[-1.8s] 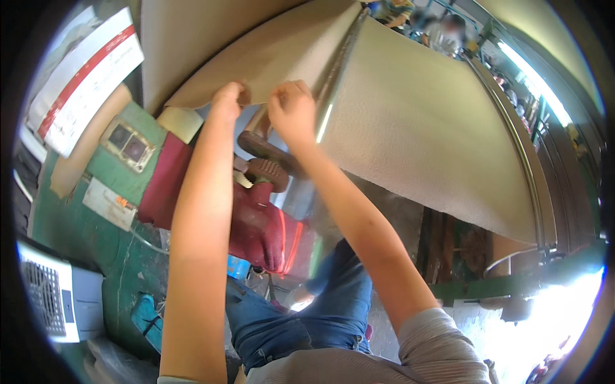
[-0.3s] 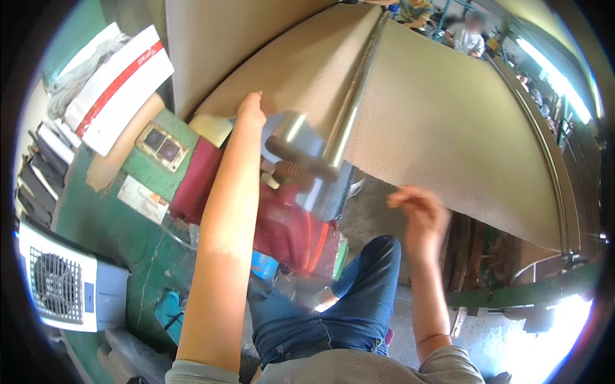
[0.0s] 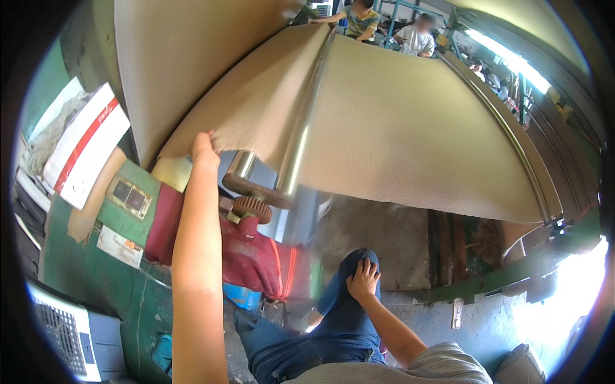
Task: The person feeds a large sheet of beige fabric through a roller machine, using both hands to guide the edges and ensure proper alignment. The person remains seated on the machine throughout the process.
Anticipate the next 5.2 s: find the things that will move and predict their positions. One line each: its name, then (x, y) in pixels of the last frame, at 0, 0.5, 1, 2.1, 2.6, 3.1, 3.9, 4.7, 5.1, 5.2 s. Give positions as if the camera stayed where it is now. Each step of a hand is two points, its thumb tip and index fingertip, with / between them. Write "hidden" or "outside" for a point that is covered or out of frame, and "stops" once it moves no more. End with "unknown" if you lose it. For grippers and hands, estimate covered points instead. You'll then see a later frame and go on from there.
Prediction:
large beige fabric sheet: (365, 120) (362, 121) (369, 120) (366, 118) (368, 120) (362, 120) (354, 143) (355, 140) (354, 129) (358, 126)
left hand: (200, 134)/(202, 130) (190, 140)/(192, 137) (191, 140)/(194, 136) (189, 143)/(190, 142) (219, 134)/(223, 126) (185, 142)/(188, 138) (190, 138)/(191, 137) (189, 140)/(189, 140) (215, 137)/(218, 128) (212, 139)/(216, 130)
right hand: (348, 274)/(359, 258) (346, 268)/(362, 252) (357, 270)/(373, 263) (362, 267)/(374, 264) (363, 267)/(374, 266) (360, 266)/(371, 264) (394, 328)/(396, 325) (381, 330)/(381, 333) stops

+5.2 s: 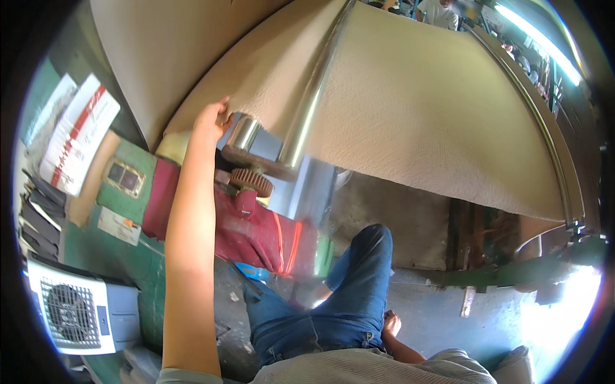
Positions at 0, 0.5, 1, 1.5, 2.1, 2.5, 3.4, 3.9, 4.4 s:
large beige fabric sheet: (380, 94) (378, 107) (356, 135) (356, 137) (354, 140) stops
left hand: (222, 107)/(226, 98) (218, 102)/(224, 96) (189, 114)/(192, 106) (195, 111)/(199, 102) (194, 107)/(194, 100) (205, 101)/(206, 92) (194, 108)/(196, 103) (192, 106)/(193, 98) (201, 103)/(204, 94)

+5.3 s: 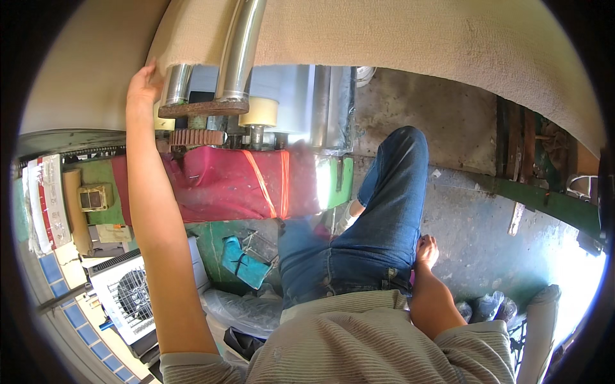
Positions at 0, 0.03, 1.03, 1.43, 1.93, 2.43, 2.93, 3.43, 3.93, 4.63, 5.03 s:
large beige fabric sheet: (354, 32) (354, 31) (347, 33) (347, 33) (347, 32) (344, 33) (346, 3) outside outside outside outside
left hand: (148, 77)/(147, 67) (155, 67)/(156, 56) (142, 80)/(145, 70) (141, 86)/(141, 79) (143, 82)/(144, 73) (138, 88)/(138, 81) (154, 70)/(155, 63) (159, 73)/(158, 67) (158, 72)/(158, 60) (157, 67)/(157, 56) (151, 74)/(152, 66)

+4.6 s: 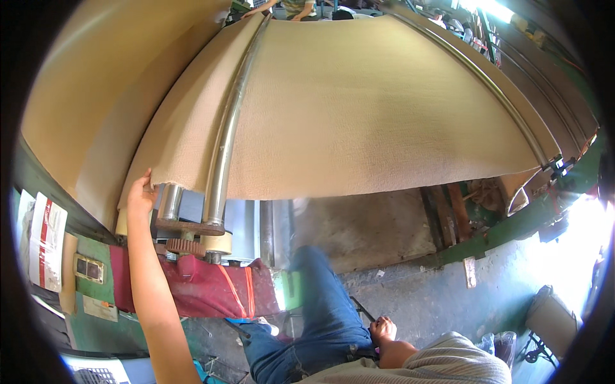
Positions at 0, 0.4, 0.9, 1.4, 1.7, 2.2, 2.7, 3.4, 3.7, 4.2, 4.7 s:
large beige fabric sheet: (312, 106) (309, 107) (310, 107) (316, 105) (331, 110) (324, 108) (310, 105) (303, 108) stops
left hand: (147, 177)/(148, 168) (140, 182)/(141, 174) (137, 186)/(136, 178) (140, 185)/(139, 175) (148, 172)/(149, 165) (137, 185)/(137, 174) (144, 186)/(145, 174) (144, 184)/(143, 175) (151, 179)/(151, 169) (149, 180)/(149, 171) (142, 187)/(142, 177)

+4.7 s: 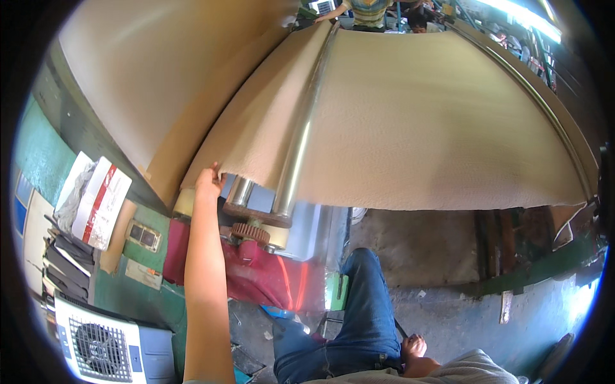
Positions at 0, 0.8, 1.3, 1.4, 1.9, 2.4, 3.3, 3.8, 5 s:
large beige fabric sheet: (375, 120) (387, 114) (385, 117) (384, 118) (382, 115) (381, 120) (403, 125) (405, 123) (362, 127)
left hand: (213, 170)/(214, 161) (215, 168)/(215, 161) (216, 168)/(217, 159) (214, 170)/(214, 162) (217, 170)/(218, 160) (201, 170)/(202, 163) (203, 169)/(205, 159) (208, 163)/(211, 156) (209, 167)/(214, 161)

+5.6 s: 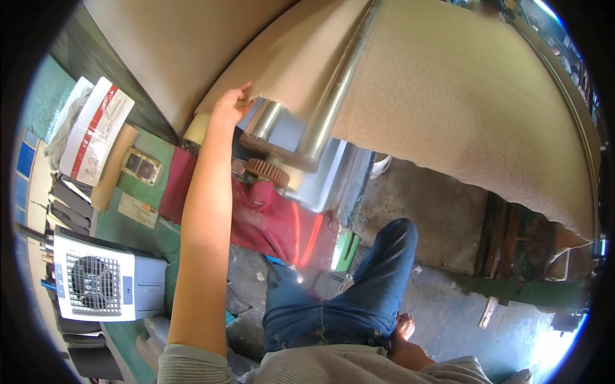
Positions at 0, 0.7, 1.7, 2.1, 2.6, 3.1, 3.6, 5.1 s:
left hand: (243, 95)/(247, 84) (240, 91)/(243, 85) (235, 96)/(236, 87) (223, 103)/(222, 94) (228, 103)/(231, 90) (231, 98)/(234, 87) (237, 93)/(241, 82) (225, 101)/(226, 91)

